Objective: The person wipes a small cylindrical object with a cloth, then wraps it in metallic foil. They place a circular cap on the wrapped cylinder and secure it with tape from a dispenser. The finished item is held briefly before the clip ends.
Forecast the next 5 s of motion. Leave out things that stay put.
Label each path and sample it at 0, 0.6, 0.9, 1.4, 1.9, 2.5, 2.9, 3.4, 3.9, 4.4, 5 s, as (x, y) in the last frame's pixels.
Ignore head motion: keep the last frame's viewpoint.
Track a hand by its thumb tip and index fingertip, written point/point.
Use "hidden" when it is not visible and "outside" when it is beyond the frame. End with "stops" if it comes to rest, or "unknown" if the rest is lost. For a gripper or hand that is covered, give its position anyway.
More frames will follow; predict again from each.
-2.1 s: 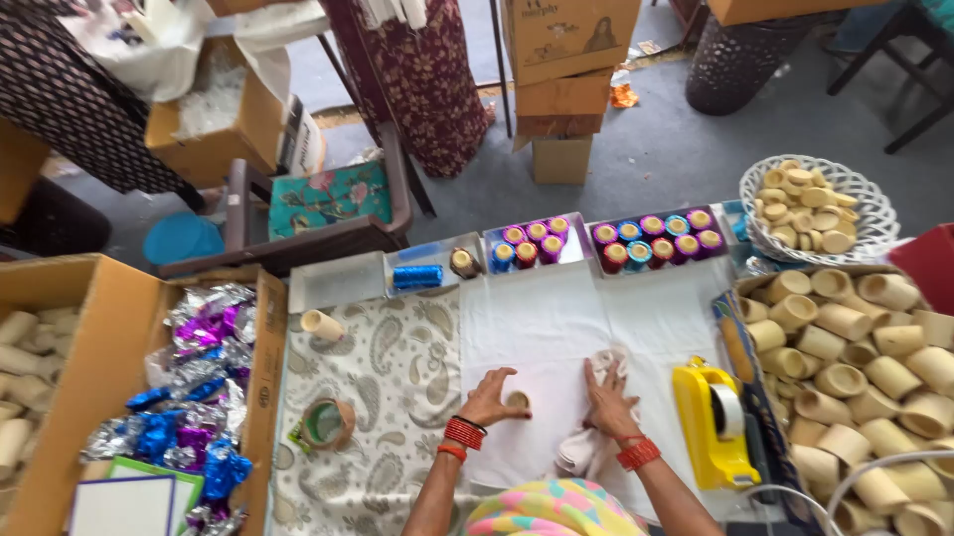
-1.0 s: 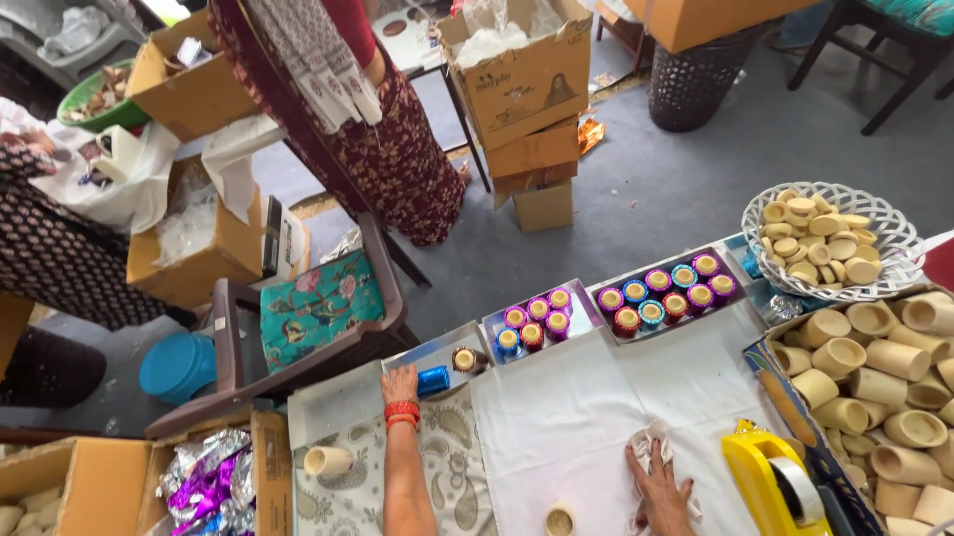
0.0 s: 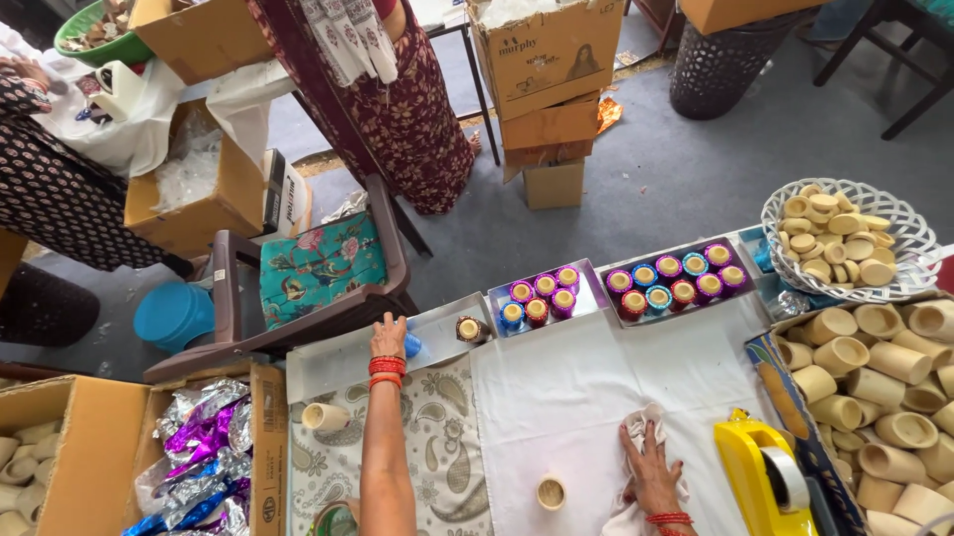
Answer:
plain bamboo cylinder: (550, 493) (550, 493) (550, 493) (550, 493) (559, 484) (570, 474) (602, 507) (548, 394) (561, 444) (545, 415) (567, 431)
white wiping cloth: (639, 473) (641, 475) (641, 475) (636, 477) (623, 494) (601, 492) outside (566, 385) (590, 479) (569, 428) (606, 518)
left hand: (397, 329)/(400, 322) (384, 348)/(395, 311) (383, 348)/(387, 310) (448, 388)/(415, 371) (571, 483)/(554, 452) (572, 458)/(560, 453) (581, 470)/(585, 454) (547, 366)/(535, 373) (556, 411)/(543, 393) (552, 383)/(541, 381) (551, 385)/(566, 382)
right hand: (634, 493)/(621, 427) (635, 496)/(622, 428) (633, 497)/(624, 427) (634, 487)/(622, 421) (637, 492)/(616, 464) (594, 508)/(590, 479) (619, 528)/(583, 481) (559, 427)/(566, 360) (583, 455)/(558, 418) (554, 479)/(560, 410) (581, 466)/(555, 431)

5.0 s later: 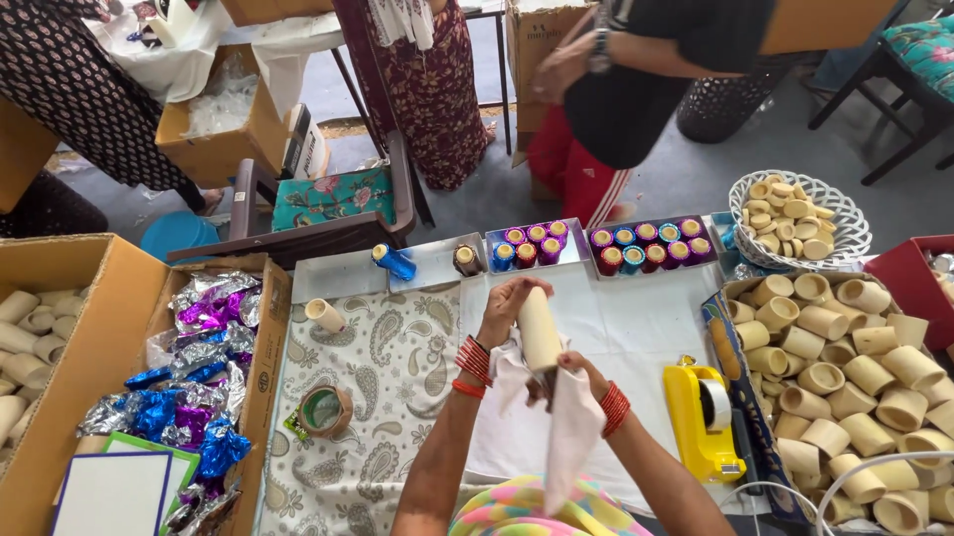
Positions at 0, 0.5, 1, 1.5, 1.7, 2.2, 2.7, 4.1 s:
plain bamboo cylinder: (538, 329) (512, 309) (540, 329) (537, 323) (507, 314) (507, 313) (510, 312) (541, 319)
white wiping cloth: (560, 409) (560, 331) (558, 297) (553, 327) (535, 348) (530, 349) (535, 351) (553, 357)
left hand: (530, 285)/(543, 291) (505, 298)/(516, 293) (537, 315)/(544, 306) (520, 314)/(534, 311) (508, 310)/(505, 302) (509, 311)/(505, 304) (515, 312)/(510, 307) (531, 324)/(540, 319)
right hand: (545, 361)/(528, 341) (535, 353)/(554, 313) (567, 304)/(540, 307) (569, 298)/(542, 287) (544, 344)/(559, 308) (577, 296)/(547, 289) (569, 321)/(548, 310) (566, 324)/(552, 310)

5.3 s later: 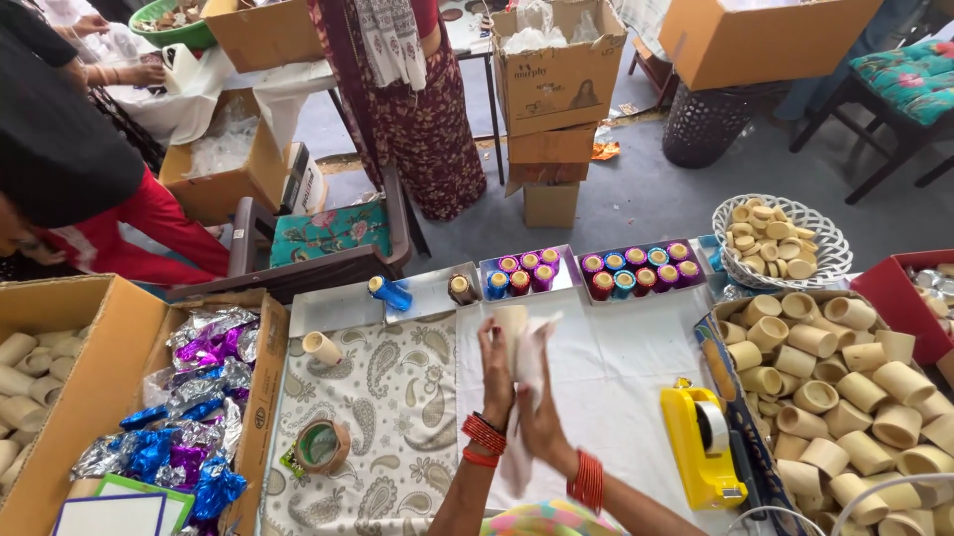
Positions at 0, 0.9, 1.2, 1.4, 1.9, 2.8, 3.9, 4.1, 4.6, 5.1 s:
plain bamboo cylinder: (511, 335) (538, 354) (515, 339) (543, 363) (514, 359) (518, 389) (537, 329) (534, 342) (537, 340) (530, 347)
white wiping cloth: (526, 387) (560, 363) (528, 386) (560, 364) (553, 369) (564, 371) (552, 392) (548, 382) (548, 395) (545, 407)
left hand: (500, 332)/(500, 316) (524, 344)/(542, 339) (515, 335)/(512, 322) (536, 351)/(549, 335) (530, 377)/(518, 338) (533, 399)/(539, 371) (523, 336)/(533, 310) (519, 339)/(521, 318) (526, 338)/(529, 318) (521, 350)/(524, 330)
right hand: (541, 375)/(542, 348) (566, 329)/(581, 290) (529, 390)/(542, 344) (564, 335)/(559, 312) (555, 361)/(553, 347) (552, 397)/(555, 382) (554, 345)/(561, 321) (553, 365)/(567, 340) (554, 365)/(569, 338) (545, 371)/(564, 341)

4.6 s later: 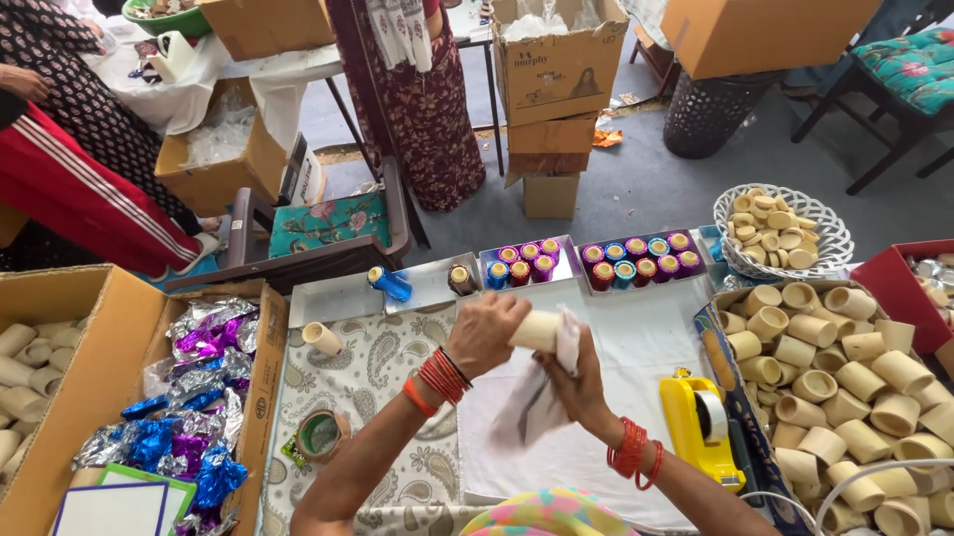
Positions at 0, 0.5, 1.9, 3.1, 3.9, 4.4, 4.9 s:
plain bamboo cylinder: (531, 329) (524, 337) (539, 327) (533, 346) (532, 347) (527, 339) (547, 349)
white wiping cloth: (543, 384) (539, 395) (550, 337) (546, 373) (544, 346) (561, 354) (559, 329)
left hand: (521, 328)/(522, 307) (516, 340)/(518, 320) (530, 329)/(547, 322) (520, 329)/(527, 318) (522, 328)/(532, 313) (510, 321)/(499, 305) (533, 330)/(535, 310)
right hand: (548, 354)/(563, 326) (539, 360)/(558, 330) (568, 363)/(567, 329) (563, 353)/(561, 327) (557, 345)/(566, 315) (594, 310)/(589, 292) (574, 311)/(564, 291)

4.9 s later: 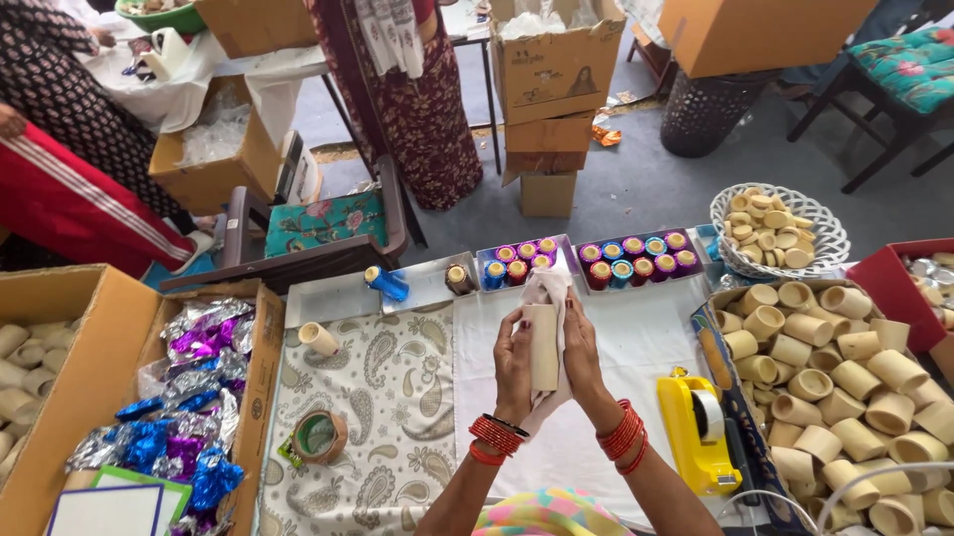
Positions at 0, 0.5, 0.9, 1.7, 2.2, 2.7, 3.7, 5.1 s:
plain bamboo cylinder: (541, 347) (546, 355) (519, 320) (538, 365) (532, 346) (529, 348) (539, 357) (518, 347)
white wiping cloth: (553, 328) (561, 324) (538, 362) (552, 353) (550, 353) (571, 369) (570, 356) (550, 335)
left hand: (527, 328)/(529, 308) (545, 332)/(538, 303) (528, 320)/(521, 309) (534, 337)/(542, 321) (530, 336)/(538, 328) (524, 332)/(524, 325) (539, 352)/(533, 335) (505, 337)/(527, 334)
right hand: (568, 309)/(558, 289) (578, 311)/(569, 291) (544, 357)/(548, 327) (561, 330)/(553, 310) (550, 343)/(553, 314) (604, 307)/(604, 300) (606, 337)/(576, 313) (562, 367)/(557, 337)

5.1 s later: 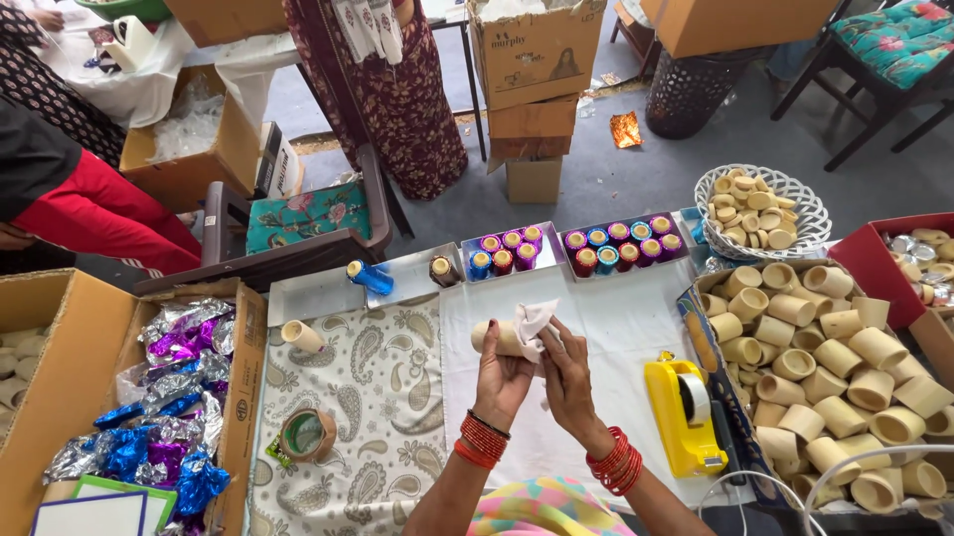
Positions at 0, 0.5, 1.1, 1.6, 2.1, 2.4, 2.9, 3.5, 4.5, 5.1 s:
plain bamboo cylinder: (504, 338) (502, 332) (504, 323) (510, 325) (521, 347) (508, 333) (530, 366) (525, 371) (505, 330) (509, 331)
white wiping cloth: (535, 326) (541, 330) (545, 351) (562, 339) (549, 414) (546, 411) (557, 437) (555, 435) (524, 351) (527, 355)
left hand: (490, 328)/(512, 324) (491, 323)/(513, 315) (485, 311)/(507, 305) (513, 323)/(512, 309) (538, 359)/(529, 327) (518, 325)/(496, 303) (545, 375)/(542, 330) (536, 360)/(530, 319) (524, 321)/(497, 298) (529, 326)/(507, 307)
right hand: (547, 357)/(542, 328) (553, 359)/(546, 336) (557, 383)/(544, 364) (535, 376)/(530, 352) (540, 395)/(531, 360) (532, 381)/(533, 337) (560, 412)/(529, 374) (550, 406)/(527, 377) (518, 377)/(535, 324) (519, 380)/(536, 335)

